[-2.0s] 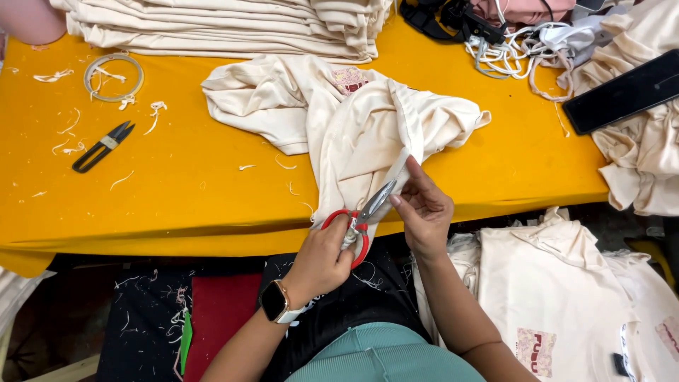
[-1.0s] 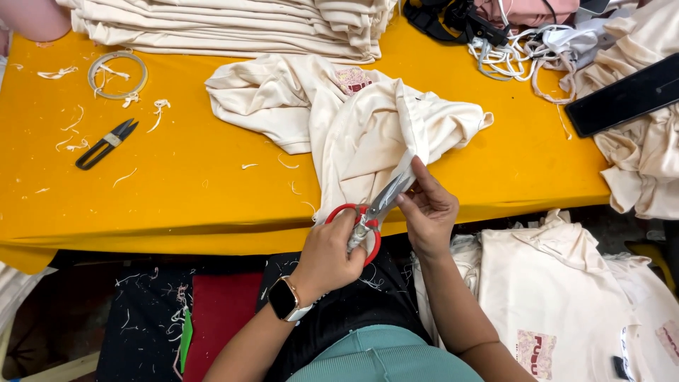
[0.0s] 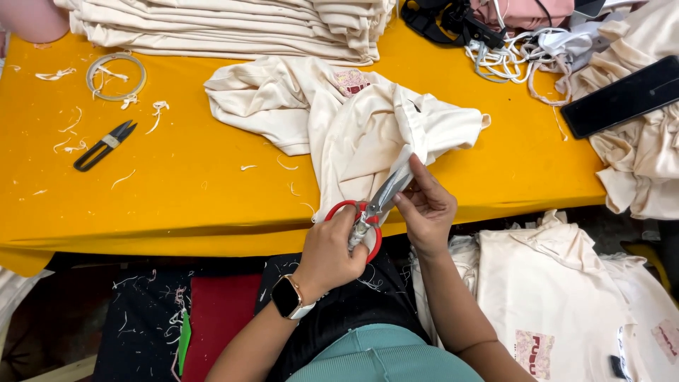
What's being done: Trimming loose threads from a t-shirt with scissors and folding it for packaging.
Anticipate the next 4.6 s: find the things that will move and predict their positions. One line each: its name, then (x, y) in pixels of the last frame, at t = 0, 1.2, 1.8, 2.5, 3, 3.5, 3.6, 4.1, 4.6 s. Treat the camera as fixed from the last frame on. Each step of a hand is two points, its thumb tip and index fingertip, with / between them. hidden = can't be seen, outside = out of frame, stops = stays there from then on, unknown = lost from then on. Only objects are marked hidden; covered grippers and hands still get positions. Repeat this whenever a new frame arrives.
right hand: (393, 195)/(416, 160) (399, 192)/(417, 164) (397, 195)/(421, 160) (399, 190)/(422, 157) (396, 193)/(419, 157) (394, 197)/(420, 159) (396, 196)/(420, 161) (401, 193)/(427, 158) (407, 190)/(424, 167)

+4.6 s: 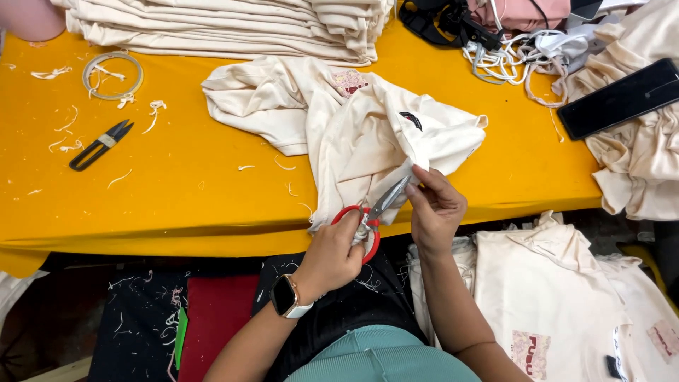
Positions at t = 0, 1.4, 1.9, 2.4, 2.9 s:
red-handled scissors: (370, 218) (373, 216) (374, 212) (360, 209) (240, 173)
cream FUBU t-shirt: (346, 127) (346, 128) (345, 128) (345, 128) (361, 139)
left hand: (357, 243)/(365, 220) (359, 242)/(368, 220) (362, 239)/(370, 213) (353, 239)/(355, 210) (245, 196)/(237, 176)
right hand: (406, 191)/(422, 168) (404, 192)/(424, 165) (398, 195)/(425, 159) (400, 189)/(425, 154) (508, 172)/(521, 142)

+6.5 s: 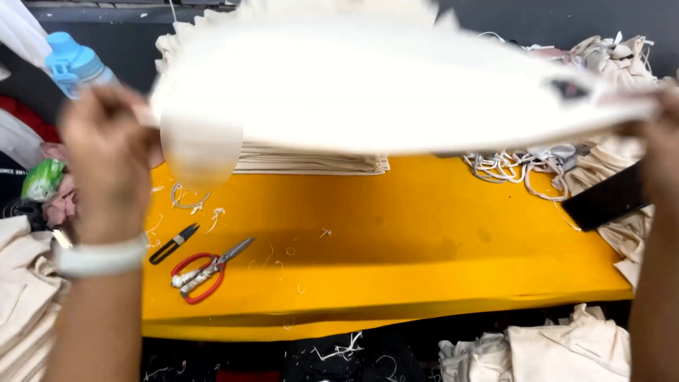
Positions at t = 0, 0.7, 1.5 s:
cream FUBU t-shirt: (361, 90) (364, 197) (371, 237)
left hand: (153, 121)/(134, 100) (225, 350)/(225, 344) outside
right hand: (636, 116)/(617, 112) (527, 321)/(518, 312) (523, 373)/(516, 375)

